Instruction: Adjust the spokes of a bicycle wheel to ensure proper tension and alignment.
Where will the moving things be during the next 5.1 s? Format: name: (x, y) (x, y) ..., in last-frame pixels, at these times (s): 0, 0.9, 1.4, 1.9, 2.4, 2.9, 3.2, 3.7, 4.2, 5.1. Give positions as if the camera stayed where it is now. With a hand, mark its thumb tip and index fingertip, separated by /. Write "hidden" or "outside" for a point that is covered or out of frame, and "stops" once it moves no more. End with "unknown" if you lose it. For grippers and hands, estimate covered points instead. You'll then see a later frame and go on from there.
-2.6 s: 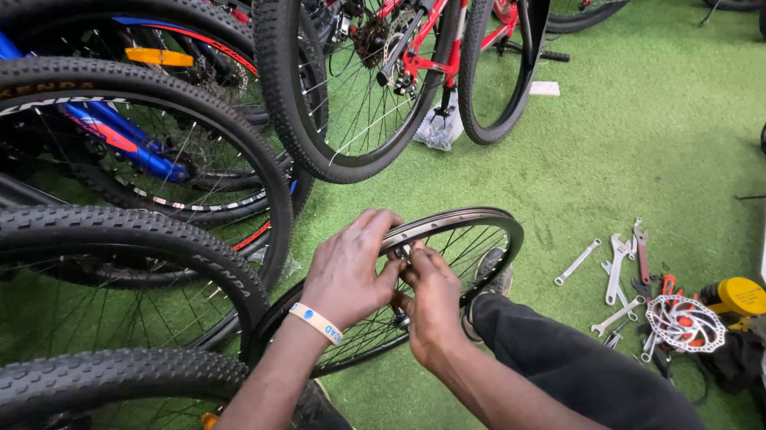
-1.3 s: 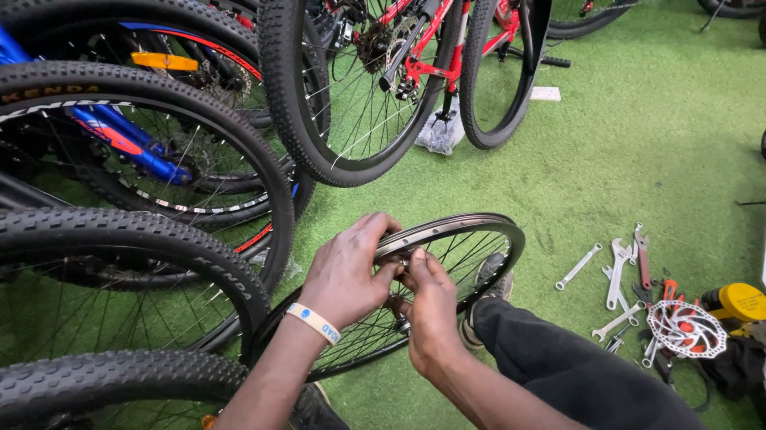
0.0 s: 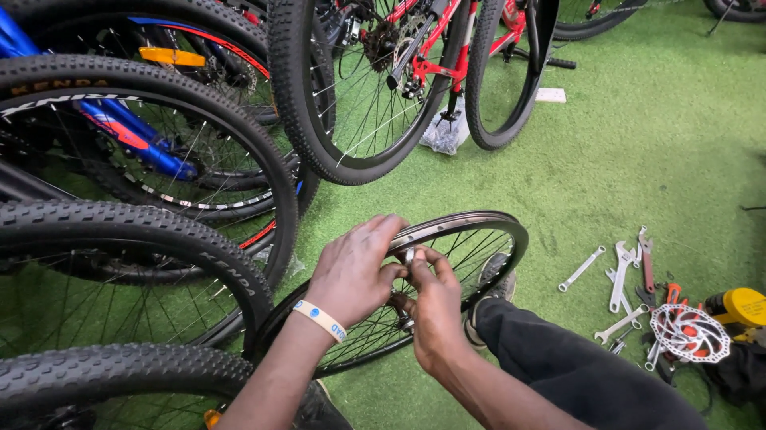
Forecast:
left hand: (395, 268)/(401, 233) (398, 266)/(398, 242) (407, 260)/(398, 238) (413, 255)/(396, 244) (364, 253)/(385, 217) (382, 247)/(389, 225) (385, 251)/(388, 231) (393, 260)/(396, 237) (393, 258)/(390, 237) (386, 259)/(390, 229)
right hand: (416, 260)/(408, 250) (424, 259)/(402, 269) (430, 270)/(415, 268) (434, 258)/(429, 255) (417, 243)/(413, 230) (414, 245)/(414, 231) (411, 247)/(411, 231) (412, 247)/(420, 234) (410, 248)/(415, 243) (403, 257)/(416, 236)

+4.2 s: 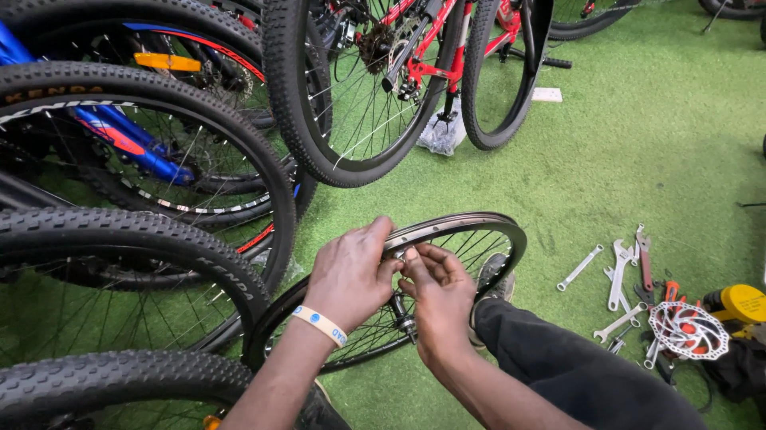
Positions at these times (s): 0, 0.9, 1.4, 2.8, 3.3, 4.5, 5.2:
right hand: (408, 253)/(413, 248) (401, 262)/(414, 241) (397, 265)/(409, 241) (420, 253)/(394, 246) (410, 257)/(403, 275) (407, 264)/(390, 267) (406, 251)/(401, 249)

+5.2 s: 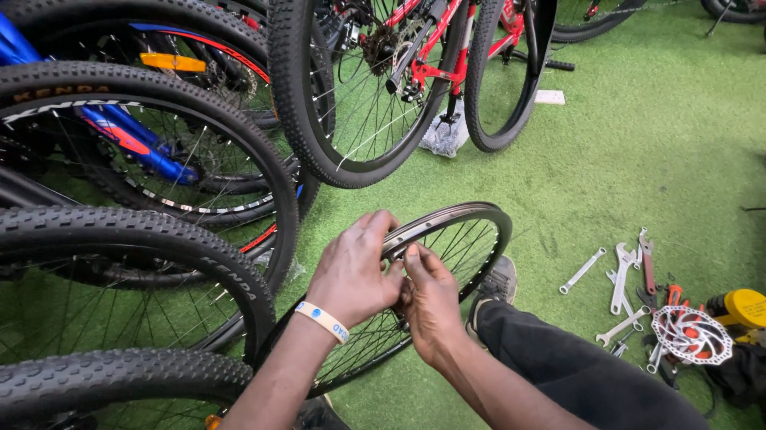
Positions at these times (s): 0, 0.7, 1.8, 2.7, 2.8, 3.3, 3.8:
small round silver spoke wrench: (402, 257) (401, 265) (406, 271) (401, 266) (403, 271) stops
left hand: (398, 262)/(395, 232) (391, 271)/(405, 238) (399, 270)/(400, 244) (386, 270)/(394, 249) (392, 278)/(400, 256) (397, 279)/(412, 241) (416, 269)/(398, 241)
right hand: (408, 249)/(404, 248) (406, 256)/(391, 255) (394, 289)/(399, 257) (415, 257)/(397, 259) (413, 265)/(400, 276) (407, 265)/(388, 259) (399, 296)/(404, 260)

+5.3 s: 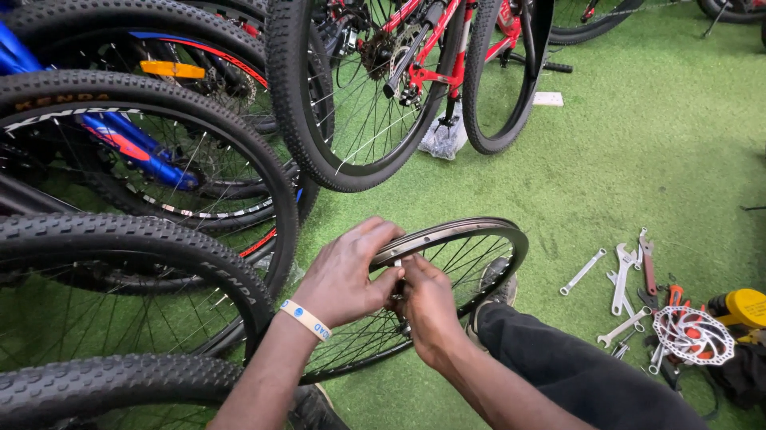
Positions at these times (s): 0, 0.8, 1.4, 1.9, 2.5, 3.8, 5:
left hand: (399, 269)/(402, 239) (391, 275)/(394, 248) (388, 273)/(395, 244) (400, 273)/(395, 248) (391, 273)/(395, 251) (394, 282)/(402, 245) (396, 270)/(381, 249)
right hand: (406, 257)/(392, 264) (393, 293)/(405, 261) (405, 260)/(390, 265) (415, 266)/(387, 270) (396, 284)/(398, 258) (401, 274)/(394, 262) (402, 266)/(395, 266)

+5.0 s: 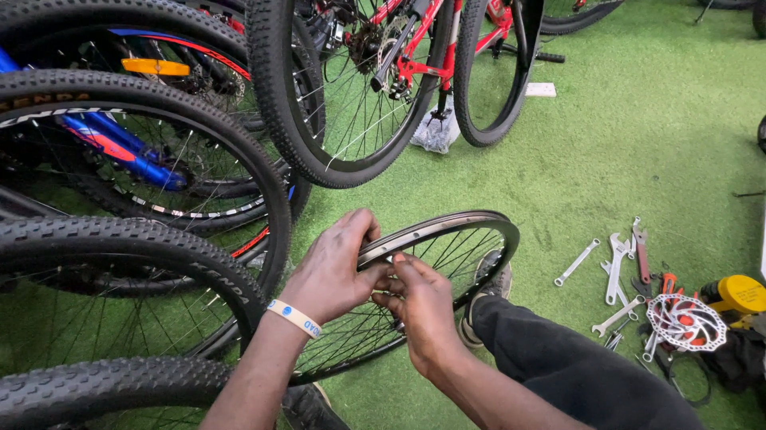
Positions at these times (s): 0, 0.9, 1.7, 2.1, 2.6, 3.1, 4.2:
small round silver spoke wrench: (393, 260) (395, 263) (396, 262) (410, 268) (426, 261) (413, 251) (416, 248)
left hand: (387, 265)/(371, 244) (393, 264)/(376, 249) (387, 273)/(383, 242) (388, 258)/(375, 245) (395, 256)/(368, 252) (393, 256)/(371, 253) (393, 256)/(389, 238)
right hand: (393, 261)/(387, 261) (394, 282)/(388, 258) (387, 269)/(407, 249) (399, 273)/(411, 258) (411, 266)/(430, 247) (400, 263)/(421, 237) (403, 249)/(414, 233)

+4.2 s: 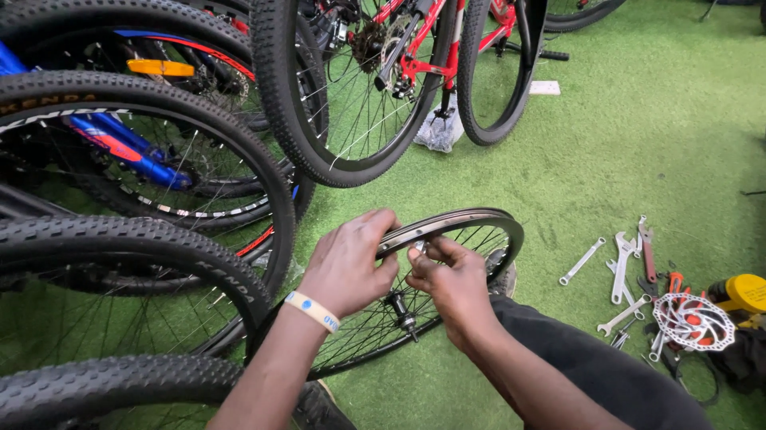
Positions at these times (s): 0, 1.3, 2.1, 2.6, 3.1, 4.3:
small round silver spoke wrench: (420, 248) (416, 244) (420, 243) (401, 240) (400, 247) (398, 252)
left hand: (398, 256)/(393, 238) (395, 254)/(387, 240) (397, 247)/(413, 218) (388, 244)/(392, 219) (385, 245)/(390, 225) (393, 263)/(394, 230)
right hand: (407, 249)/(419, 233) (408, 256)/(427, 234) (414, 252)/(413, 230) (403, 256)/(404, 230) (401, 254)/(384, 245) (402, 259)/(391, 248)

